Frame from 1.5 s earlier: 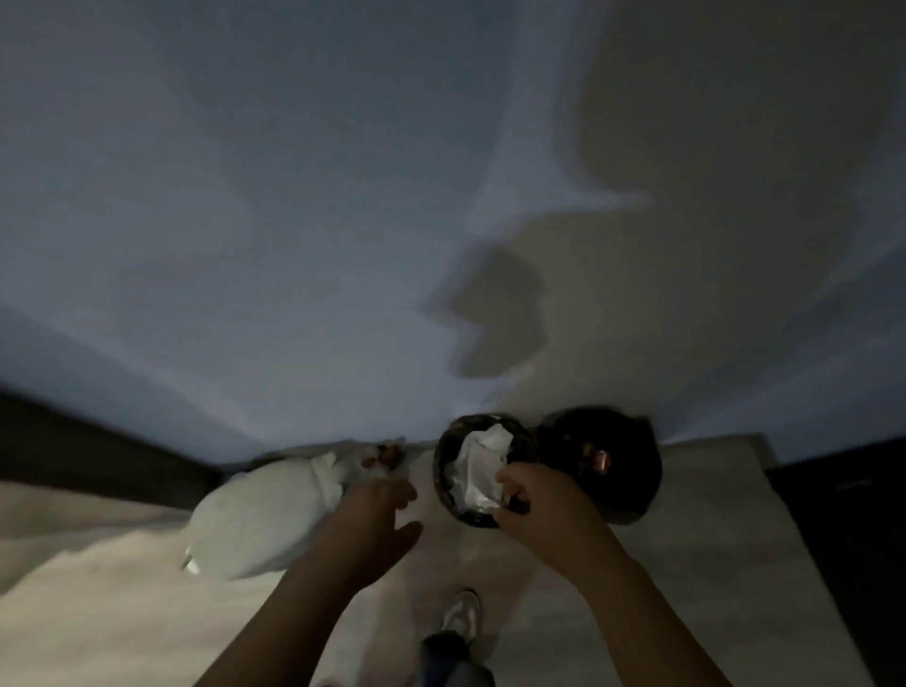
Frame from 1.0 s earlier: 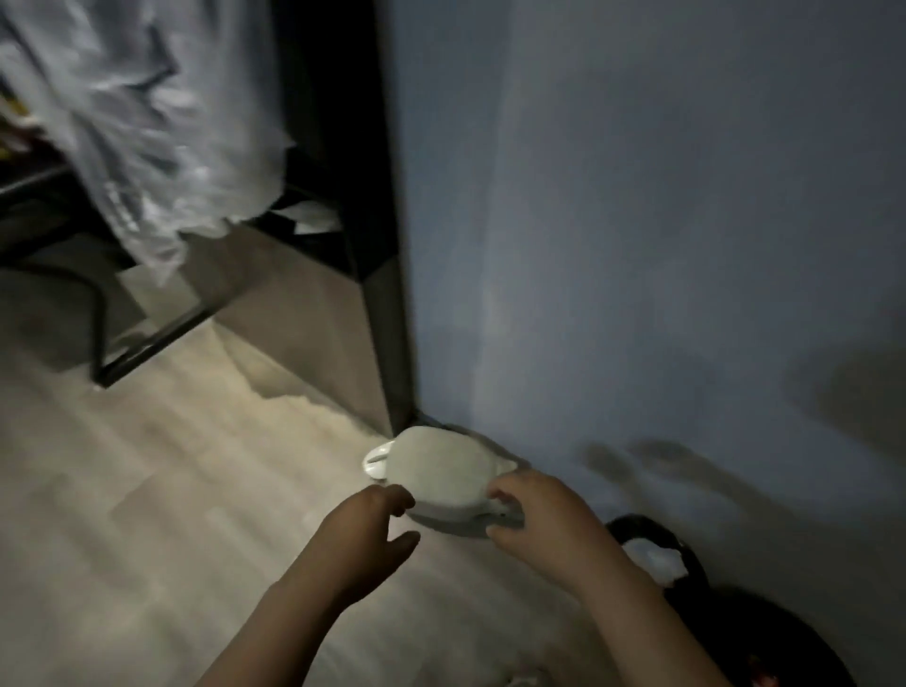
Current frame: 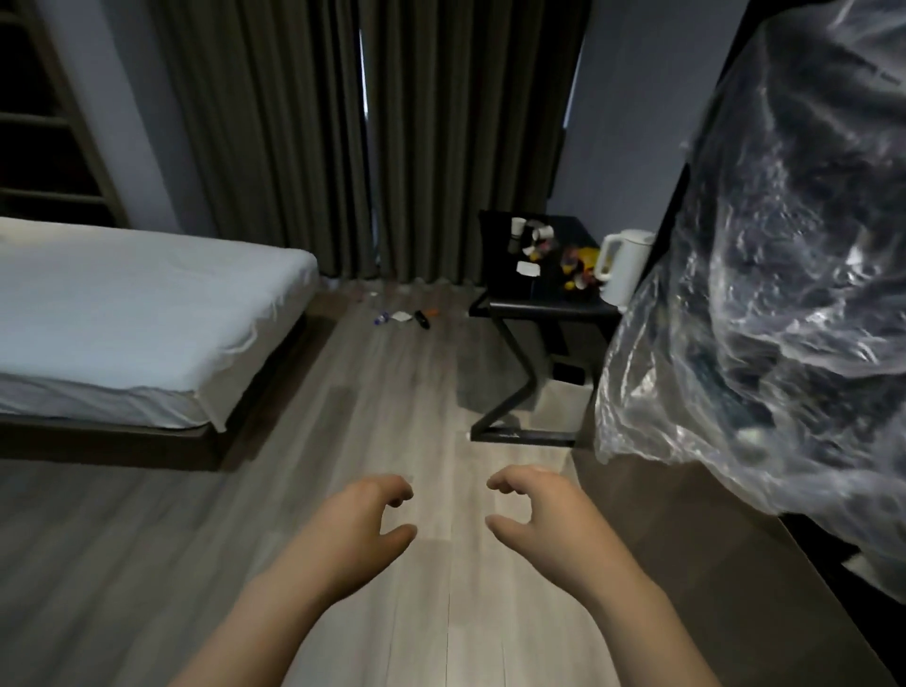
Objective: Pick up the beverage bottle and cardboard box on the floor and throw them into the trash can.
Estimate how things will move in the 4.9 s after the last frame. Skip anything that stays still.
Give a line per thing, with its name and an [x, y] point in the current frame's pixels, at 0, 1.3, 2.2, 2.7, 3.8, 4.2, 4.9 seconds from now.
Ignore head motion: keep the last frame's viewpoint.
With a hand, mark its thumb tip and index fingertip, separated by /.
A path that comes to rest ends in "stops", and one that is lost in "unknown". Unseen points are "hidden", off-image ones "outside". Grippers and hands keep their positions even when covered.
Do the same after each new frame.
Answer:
left hand: [419, 515]/[419, 479] [358, 251]/[358, 245] [369, 205]/[369, 203] [368, 198]/[367, 198] [363, 188]/[364, 189] [369, 197]/[370, 198] [385, 250]/[383, 252]
right hand: [488, 511]/[483, 472] [390, 256]/[390, 249] [394, 206]/[396, 203] [390, 201]/[392, 199] [385, 189]/[388, 193] [392, 200]/[397, 201] [403, 249]/[407, 251]

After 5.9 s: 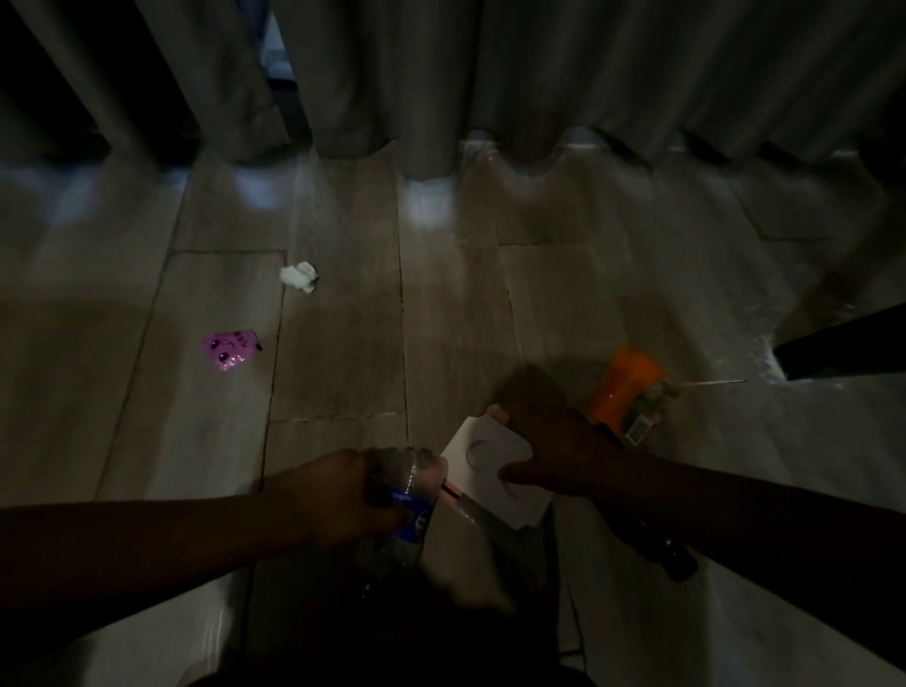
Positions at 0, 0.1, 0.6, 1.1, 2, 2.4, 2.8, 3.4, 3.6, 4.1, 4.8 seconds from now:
clear plastic bottle with blue label and cap: [403, 513] [406, 512] [407, 507] [375, 482] [228, 481] [170, 485] [166, 482] [163, 478] [160, 476] [172, 463] [195, 449]
white cardboard packaging with clear plastic bag: [493, 472] [494, 472] [486, 469] [467, 479] [343, 399] [250, 370] [234, 370] [238, 370] [236, 370] [287, 311] [293, 323]
left hand: [410, 513]/[414, 474] [415, 511]/[422, 474] [424, 495]/[436, 454] [393, 491]/[386, 442] [240, 478]/[216, 448] [176, 477]/[153, 442] [169, 471]/[148, 437] [168, 463]/[145, 434] [170, 460]/[144, 431] [178, 446]/[150, 417] [205, 432]/[181, 401]
right hand: [495, 467]/[490, 409] [492, 466]/[488, 408] [492, 489]/[494, 399] [472, 499]/[474, 402] [335, 391]/[327, 333] [241, 362]/[236, 340] [223, 361]/[214, 321] [226, 365]/[219, 333] [225, 365]/[220, 328] [277, 304]/[291, 258] [284, 314]/[293, 287]

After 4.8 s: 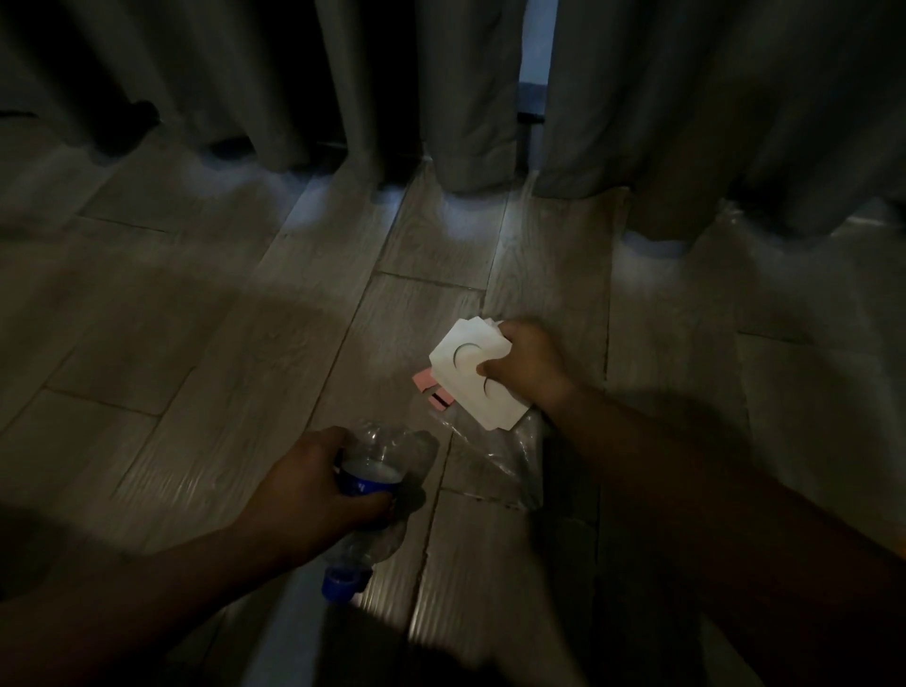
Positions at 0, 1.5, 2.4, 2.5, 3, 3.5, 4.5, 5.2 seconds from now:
clear plastic bottle with blue label and cap: [368, 503] [519, 222] hidden hidden hidden hidden hidden hidden
white cardboard packaging with clear plastic bag: [478, 374] [802, 183] hidden hidden hidden hidden hidden hidden
left hand: [393, 500]/[373, 451] [551, 188]/[510, 142] unknown
right hand: [478, 367]/[490, 337] [813, 156]/[815, 106] unknown

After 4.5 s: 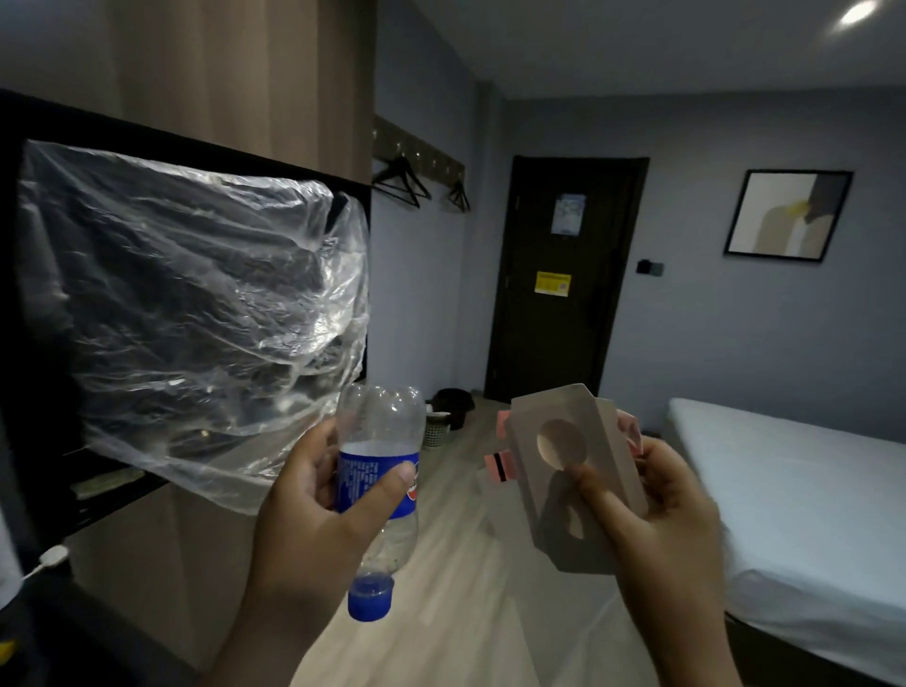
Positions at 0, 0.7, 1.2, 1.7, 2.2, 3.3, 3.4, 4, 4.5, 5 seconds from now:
clear plastic bottle with blue label and cap: [378, 493] [516, 368] [486, 328] [477, 315] [495, 306] [471, 297] [473, 295] [461, 310] [442, 325] [437, 350]
white cardboard packaging with clear plastic bag: [572, 479] [590, 381] [546, 340] [525, 332] [529, 319] [496, 306] [496, 303] [484, 323] [468, 337] [454, 373]
left hand: [420, 479]/[382, 423] [527, 365]/[509, 339] [495, 325]/[483, 306] [483, 317]/[477, 304] [500, 309]/[493, 296] [475, 299]/[468, 293] [474, 300]/[470, 291] [461, 314]/[454, 311] [443, 330]/[435, 332] [437, 359]/[429, 362]
right hand: [568, 469]/[595, 446] [590, 364]/[599, 355] [541, 327]/[548, 320] [520, 318]/[526, 311] [528, 307]/[532, 301] [495, 296]/[498, 292] [496, 294]/[499, 289] [485, 309]/[486, 306] [467, 323]/[466, 319] [454, 358]/[452, 355]

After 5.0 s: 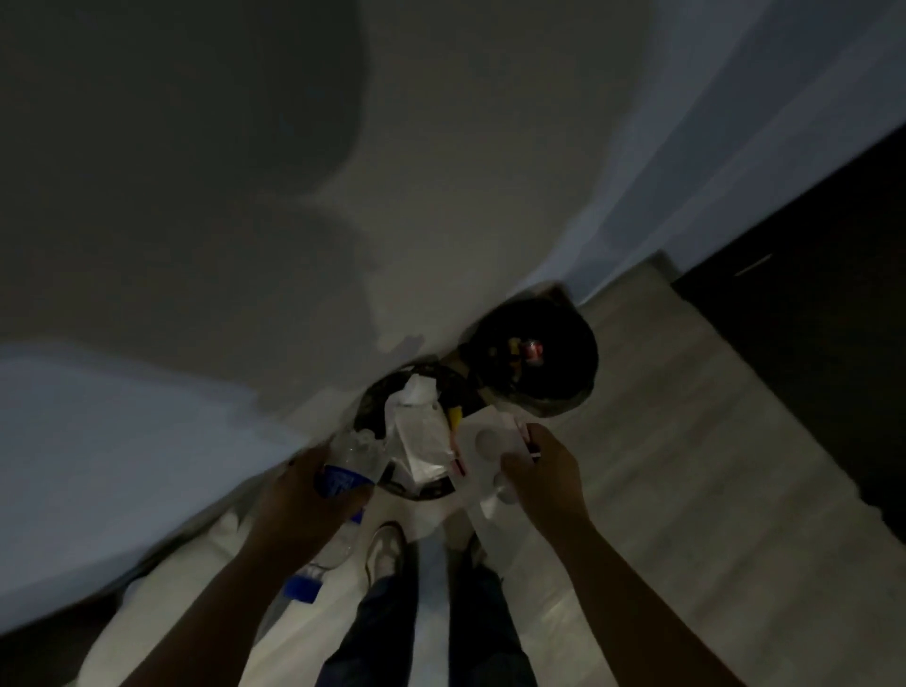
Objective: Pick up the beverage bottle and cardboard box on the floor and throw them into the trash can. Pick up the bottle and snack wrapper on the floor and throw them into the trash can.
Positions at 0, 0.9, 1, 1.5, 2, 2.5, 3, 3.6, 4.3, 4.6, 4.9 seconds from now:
clear plastic bottle with blue label and cap: [337, 503] [351, 482] [351, 481] [393, 457] [503, 400] [573, 366] [573, 366] hidden hidden hidden hidden
white cardboard packaging with clear plastic bag: [493, 462] [424, 429] [424, 427] [424, 427] [424, 427] [424, 427] [424, 427] [424, 427] hidden hidden hidden
left hand: [368, 484]/[338, 452] [362, 475]/[340, 455] [363, 474]/[343, 453] [406, 457]/[389, 438] [513, 399]/[488, 380] [559, 388]/[533, 383] [580, 419]/[565, 392] [473, 593]/[432, 526] unknown
right hand: [509, 457]/[503, 439] [431, 416]/[433, 406] [431, 423]/[436, 400] [474, 434]/[474, 427] [569, 435]/[571, 420] [608, 446]/[609, 430] [645, 441]/[641, 412] [547, 499]/[518, 452] unknown

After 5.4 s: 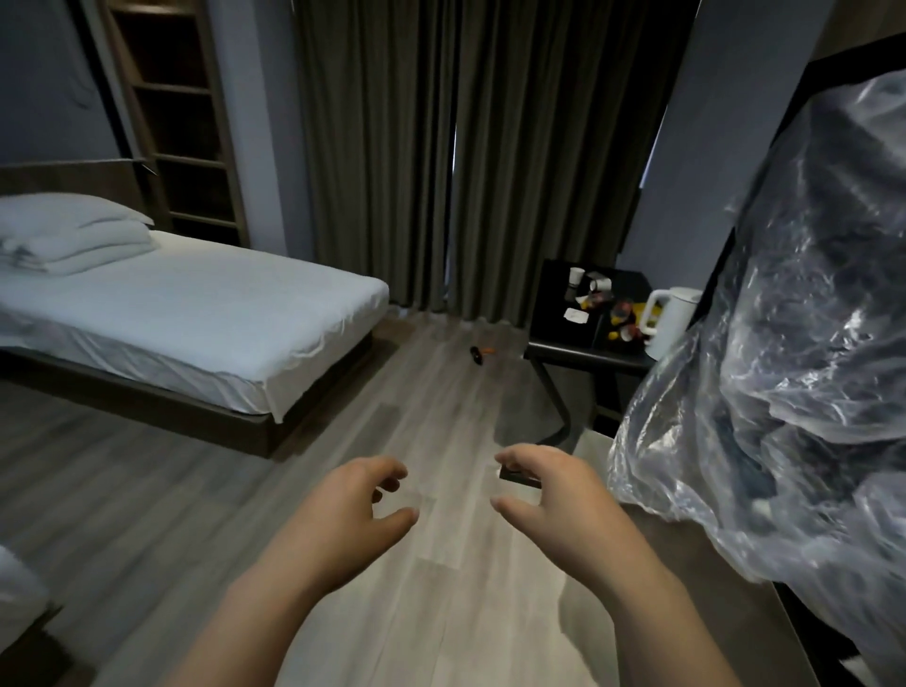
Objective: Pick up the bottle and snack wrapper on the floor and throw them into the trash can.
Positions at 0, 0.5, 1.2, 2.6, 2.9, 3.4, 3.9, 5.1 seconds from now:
left hand: [422, 502]/[417, 462] [397, 358]/[395, 339] [421, 290]/[420, 283] [440, 245]/[440, 244] [449, 238]/[448, 237] [462, 238]/[462, 236] [467, 240]/[467, 240] [478, 313]/[473, 314]
right hand: [491, 491]/[491, 446] [441, 360]/[446, 339] [456, 294]/[459, 284] [463, 253]/[466, 251] [473, 244]/[476, 243] [486, 247]/[488, 246] [488, 247]/[493, 248] [498, 315]/[501, 313]

